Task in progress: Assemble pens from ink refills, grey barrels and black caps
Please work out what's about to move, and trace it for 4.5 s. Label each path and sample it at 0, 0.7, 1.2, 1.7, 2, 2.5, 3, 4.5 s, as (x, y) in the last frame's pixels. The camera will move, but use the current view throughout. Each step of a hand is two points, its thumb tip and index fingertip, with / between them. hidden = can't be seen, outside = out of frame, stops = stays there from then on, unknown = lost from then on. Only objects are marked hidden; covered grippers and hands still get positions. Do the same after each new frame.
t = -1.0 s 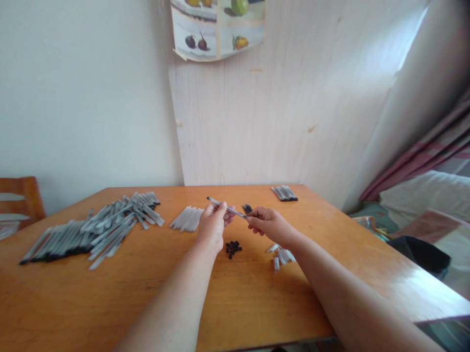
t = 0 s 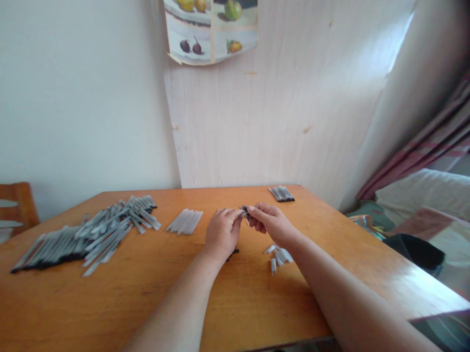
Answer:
grey pen with black end: (236, 214) (242, 207) (260, 199) (275, 195) (284, 193) stops
left hand: (243, 219)/(247, 214) (228, 215)/(227, 201) (222, 217)/(221, 214) stops
right hand: (251, 210)/(252, 220) (254, 215)/(258, 219) (269, 208)/(271, 213) unknown

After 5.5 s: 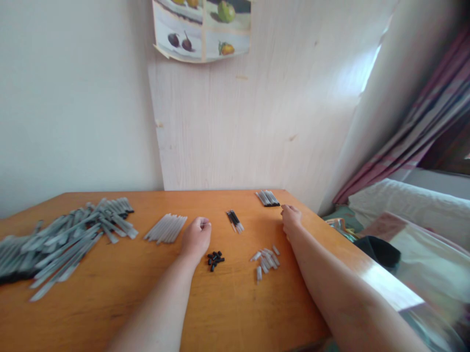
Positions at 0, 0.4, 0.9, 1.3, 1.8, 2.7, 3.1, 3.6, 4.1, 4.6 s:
grey pen barrel: (180, 229) (180, 229) (180, 229) (185, 230) (193, 232) (179, 215) (180, 215) (183, 214) (188, 212) (204, 219)
black ink refill: hidden hidden hidden hidden hidden hidden hidden (238, 221) (246, 212) (247, 207)
left hand: (209, 224)/(208, 223) (208, 223)/(208, 221) (199, 230)/(197, 230) (197, 229)/(194, 228) (195, 233)/(193, 233) (186, 214)/(189, 208) (190, 211)/(187, 207) (192, 212)/(192, 209) (193, 211)/(193, 208) (208, 221)/(211, 216)
right hand: (283, 206)/(281, 209) (281, 210)/(282, 214) (278, 209)/(280, 213) (278, 210)/(279, 213) (277, 210)/(278, 213) (248, 225)/(248, 226) (243, 228)/(246, 229) (247, 227)/(249, 230) (252, 219)/(252, 223) (261, 206)/(264, 207)

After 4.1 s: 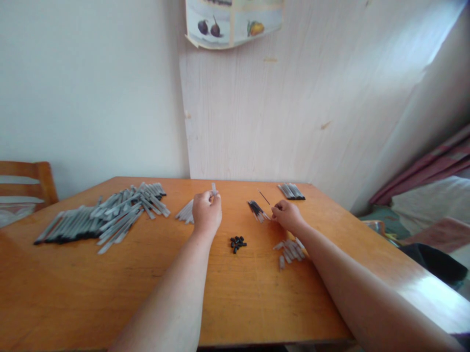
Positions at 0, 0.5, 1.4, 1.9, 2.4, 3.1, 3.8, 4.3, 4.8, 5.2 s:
grey pen barrel: (213, 197) (227, 204) (231, 208) (233, 210) (236, 212) (238, 211) (236, 210) (237, 210) (240, 212) (241, 212)
black ink refill: (268, 202) (271, 195) (267, 203) (270, 204) (266, 207) (242, 210) (238, 209) (239, 209) hidden hidden
small black cap: hidden hidden hidden hidden hidden hidden (242, 242) (259, 218) (262, 208) (261, 209)
left hand: (218, 196)/(217, 193) (231, 206)/(233, 202) (233, 211)/(236, 207) (237, 214)/(241, 212) (242, 214)/(246, 213) (242, 214)/(245, 211) (239, 211)/(242, 208) (240, 212)/(243, 209) (243, 213)/(246, 212) (245, 214)/(247, 212)
right hand: (274, 210)/(274, 213) (287, 195)/(290, 196) (285, 199)/(285, 197) (286, 198)/(288, 197) (283, 202)/(284, 199) (272, 206)/(275, 209) (249, 247)/(247, 246) (261, 223)/(261, 223) (265, 211)/(264, 209) (264, 212)/(263, 211)

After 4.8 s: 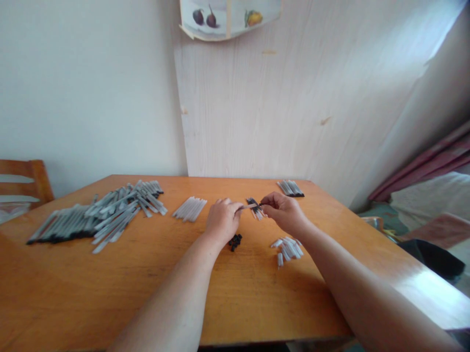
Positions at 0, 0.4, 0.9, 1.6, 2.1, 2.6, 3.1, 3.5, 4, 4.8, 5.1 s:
left hand: (241, 210)/(244, 209) (243, 211)/(245, 209) (243, 212)/(246, 210) (245, 213)/(248, 211) (245, 213)/(248, 211) (246, 215)/(249, 214) (245, 215)/(248, 213) (247, 216)/(250, 216) (246, 216)/(249, 215) (247, 217)/(250, 216) (252, 216)/(250, 218)
right hand: (263, 208)/(262, 206) (262, 209)/(261, 209) (262, 210)/(261, 209) (262, 211)/(260, 210) (262, 210)/(261, 208) (262, 206)/(265, 215) (264, 204)/(264, 210) (262, 204)/(268, 218) (263, 206)/(264, 211) stops

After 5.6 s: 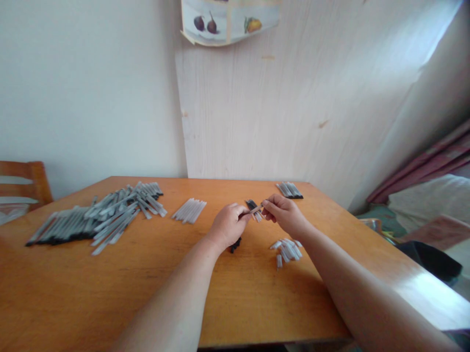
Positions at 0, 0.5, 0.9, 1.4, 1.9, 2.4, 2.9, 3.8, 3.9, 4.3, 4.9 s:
grey pen barrel: (245, 214) (250, 214) (250, 215) (251, 215) (250, 214) (252, 213) (251, 214) (244, 205) (243, 204) (241, 202) (229, 200)
small black cap: (262, 206) (265, 201) (264, 203) (265, 201) (264, 201) (266, 200) (266, 201) (251, 188) (251, 187) (247, 185) (216, 186)
translucent pen cap: hidden hidden hidden hidden hidden hidden (274, 244) (274, 244) (274, 244) (269, 239) (252, 220)
left hand: (251, 216)/(251, 219) (251, 214)/(249, 224) (255, 218)/(252, 223) (252, 213)/(253, 222) (254, 215)/(252, 219) (253, 213)/(254, 222) (256, 217)/(254, 222) (248, 208)/(246, 213) (248, 207)/(246, 213) (246, 206)/(243, 211) (237, 200)/(234, 203)
right hand: (264, 202)/(265, 211) (269, 198)/(268, 207) (267, 199)/(268, 208) (268, 197)/(268, 207) (267, 198)/(268, 207) (268, 196)/(269, 206) (267, 198)/(269, 207) (285, 246)/(279, 239) (285, 246)/(278, 239) (279, 241)/(275, 239) (257, 227)/(258, 224)

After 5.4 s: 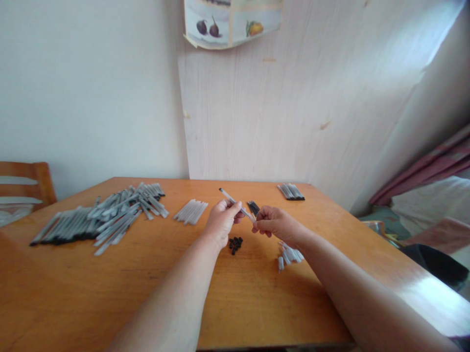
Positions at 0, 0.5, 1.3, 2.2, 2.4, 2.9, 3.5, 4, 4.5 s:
grey pen barrel: (236, 204) (237, 205) (235, 206) (238, 203) (241, 203) (249, 210) (255, 209) (291, 191) hidden
small black cap: (221, 190) (220, 192) (218, 195) (224, 188) (235, 186) (266, 205) (272, 211) hidden hidden
translucent pen cap: (253, 220) (251, 216) (250, 215) (250, 216) (247, 218) (245, 213) (243, 206) (281, 184) hidden
left hand: (242, 203)/(239, 207) (244, 204)/(241, 207) (243, 205)/(240, 210) (246, 205)/(244, 205) (247, 208)/(246, 205) (245, 215)/(249, 211) (240, 212)/(240, 202) (231, 209)/(230, 208) (229, 209)/(229, 211)
right hand: (256, 227)/(259, 224) (254, 219)/(255, 221) (255, 219)/(254, 221) (254, 220)/(254, 223) (258, 214)/(259, 219) (266, 204)/(266, 210) (270, 212)/(271, 217) (298, 198)/(297, 203) unknown

